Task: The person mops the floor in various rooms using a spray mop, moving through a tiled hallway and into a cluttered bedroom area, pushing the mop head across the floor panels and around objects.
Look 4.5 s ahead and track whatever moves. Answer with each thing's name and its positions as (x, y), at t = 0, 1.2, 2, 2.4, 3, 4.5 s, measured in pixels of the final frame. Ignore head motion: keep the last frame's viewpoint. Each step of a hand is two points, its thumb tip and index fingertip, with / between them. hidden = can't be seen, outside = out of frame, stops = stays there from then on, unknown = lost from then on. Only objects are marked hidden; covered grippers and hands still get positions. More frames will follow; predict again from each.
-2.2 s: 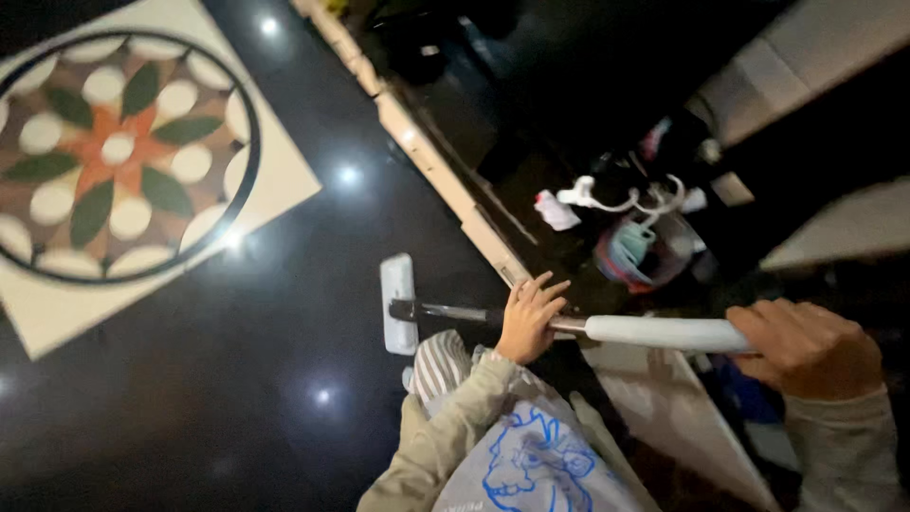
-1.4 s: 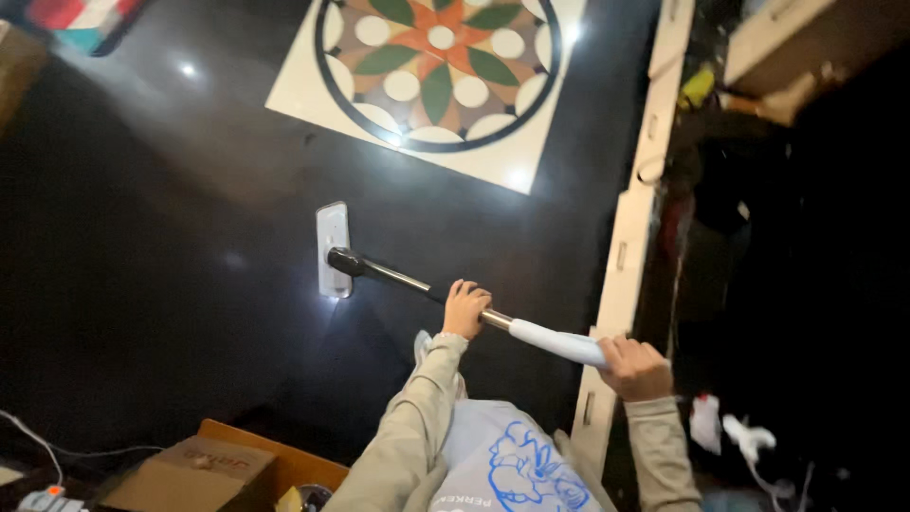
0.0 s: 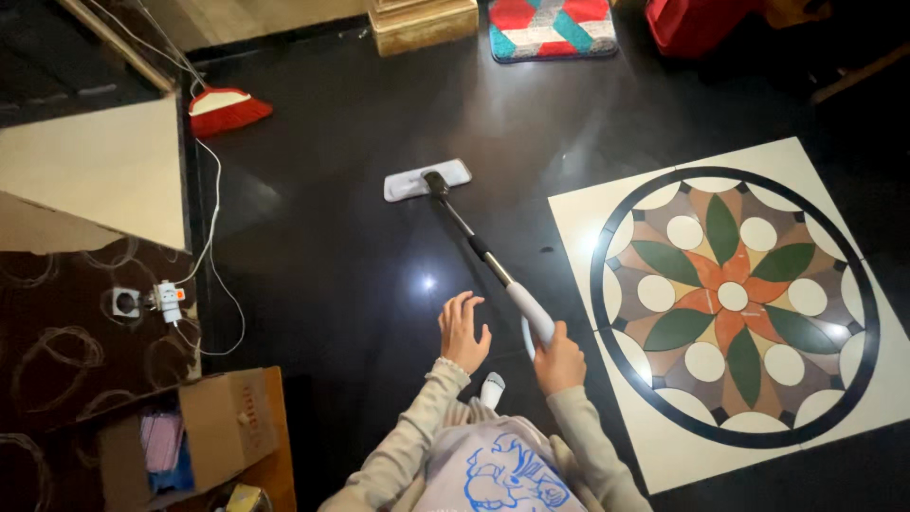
spray mop with white handle and flat head: (479, 247) (349, 56) outside outside outside outside
left hand: (484, 328)/(480, 300) (286, 123)/(244, 95) outside outside outside outside
right hand: (538, 341)/(553, 338) (361, 129)/(379, 103) outside outside outside outside

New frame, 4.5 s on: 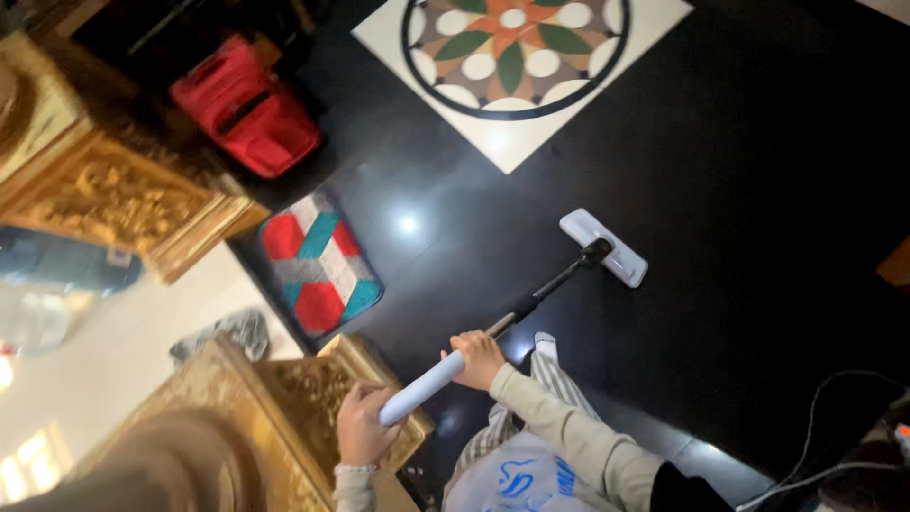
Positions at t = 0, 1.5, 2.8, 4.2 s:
spray mop with white handle and flat head: (523, 307) (839, 63) outside outside
left hand: (403, 411)/(396, 398) (800, 131)/(803, 105) outside outside
right hand: (442, 356)/(461, 355) (777, 135)/(781, 139) outside outside

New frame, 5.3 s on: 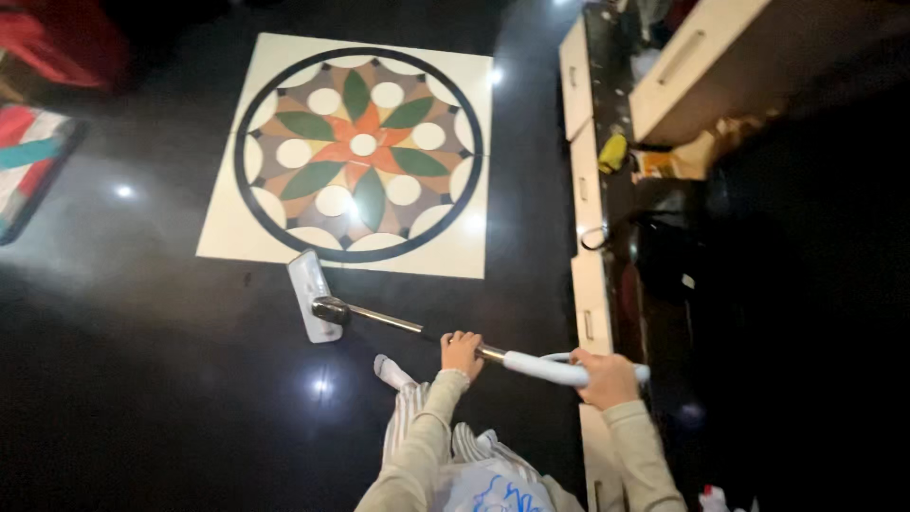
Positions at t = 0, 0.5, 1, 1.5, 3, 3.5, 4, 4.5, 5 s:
spray mop with white handle and flat head: (431, 334) (329, 283) (269, 270) (153, 256) outside outside outside outside outside
left hand: (485, 354)/(483, 340) (389, 292)/(382, 275) (329, 279)/(320, 260) (204, 254)/(195, 236) outside outside outside outside outside
right hand: (576, 381)/(573, 363) (471, 297)/(462, 284) (408, 274)/(399, 260) (288, 263)/(271, 246) outside outside outside outside outside

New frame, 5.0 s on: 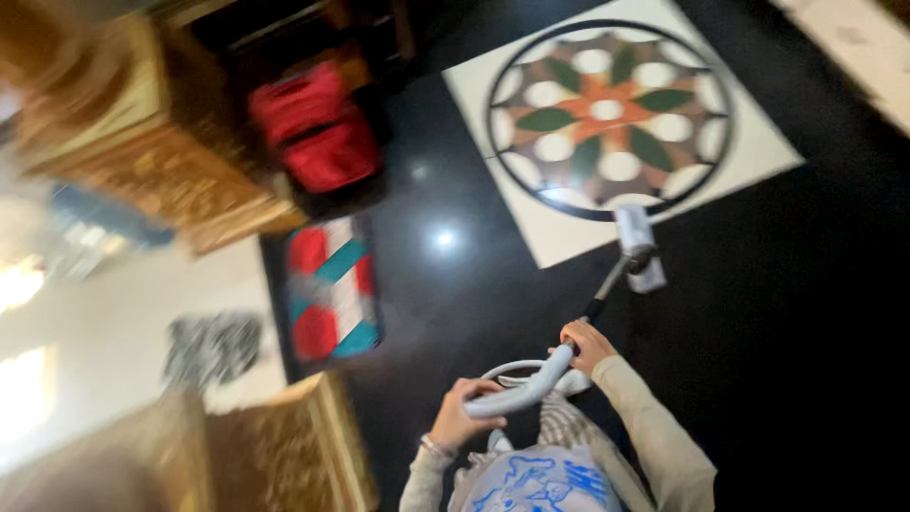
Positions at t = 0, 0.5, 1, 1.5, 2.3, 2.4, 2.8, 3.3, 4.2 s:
spray mop with white handle and flat head: (591, 310) (730, 249) (800, 195) (879, 101) (895, 137) outside outside outside outside
left hand: (503, 425)/(494, 392) (663, 351)/(668, 322) (718, 272)/(711, 245) (835, 208)/(837, 173) (845, 161)/(843, 154) (864, 156)/(867, 149) outside outside outside
right hand: (552, 356)/(564, 343) (689, 304)/(707, 288) (715, 247)/(765, 247) (815, 181)/(876, 152) outside outside outside outside outside

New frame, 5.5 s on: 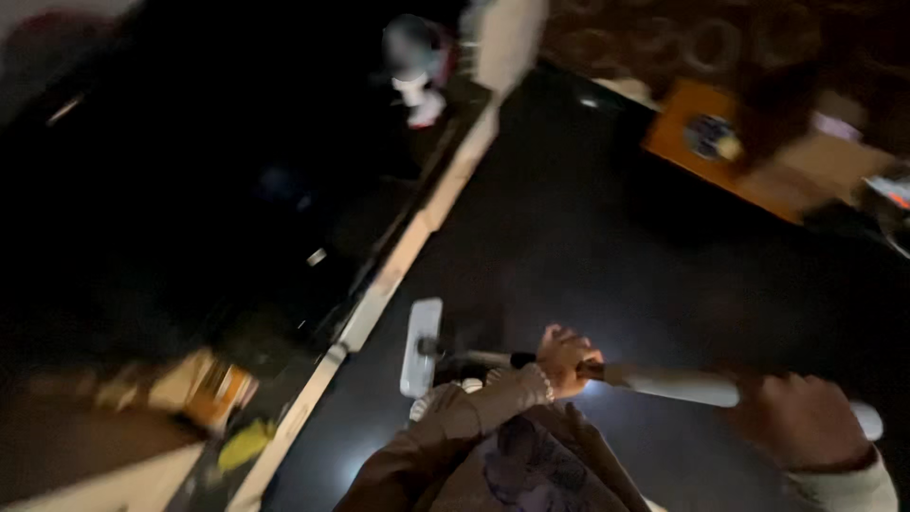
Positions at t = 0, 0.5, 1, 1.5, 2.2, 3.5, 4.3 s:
spray mop with white handle and flat head: (523, 361) (548, 265) (548, 182) (581, 117) (624, 50) (675, 149) (878, 213)
left hand: (588, 376)/(594, 371) (544, 331)/(553, 323) (453, 210)/(456, 183) (504, 128)/(509, 99) (574, 67)/(579, 32) (605, 189)/(643, 193) (780, 171)/(813, 166)
right hand: (718, 413)/(725, 381) (530, 384)/(562, 351) (537, 256)/(556, 247) (569, 176)/(591, 178) (603, 118)/(625, 114) (562, 100)/(590, 130) (759, 203)/(792, 226)

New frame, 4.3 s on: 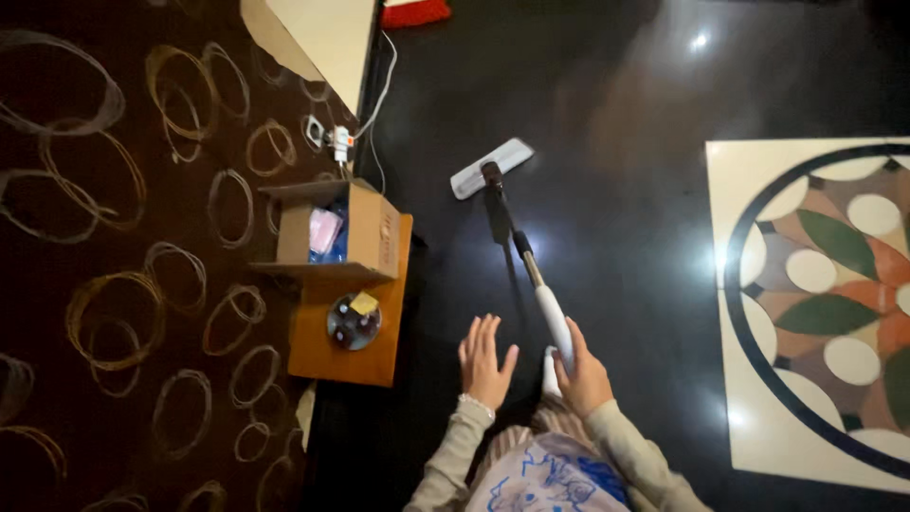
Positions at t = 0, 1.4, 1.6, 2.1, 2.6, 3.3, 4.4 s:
spray mop with white handle and flat head: (520, 243) (425, 65) (436, 59) outside outside outside outside
left hand: (515, 347)/(496, 317) (384, 131)/(362, 103) (400, 115)/(383, 87) (371, 4)/outside outside outside (455, 57)/(461, 54)
right hand: (559, 352)/(575, 315) (456, 144)/(471, 128) (470, 138)/(487, 132) (468, 15)/(479, 13) outside outside (407, 1)/(435, 15)

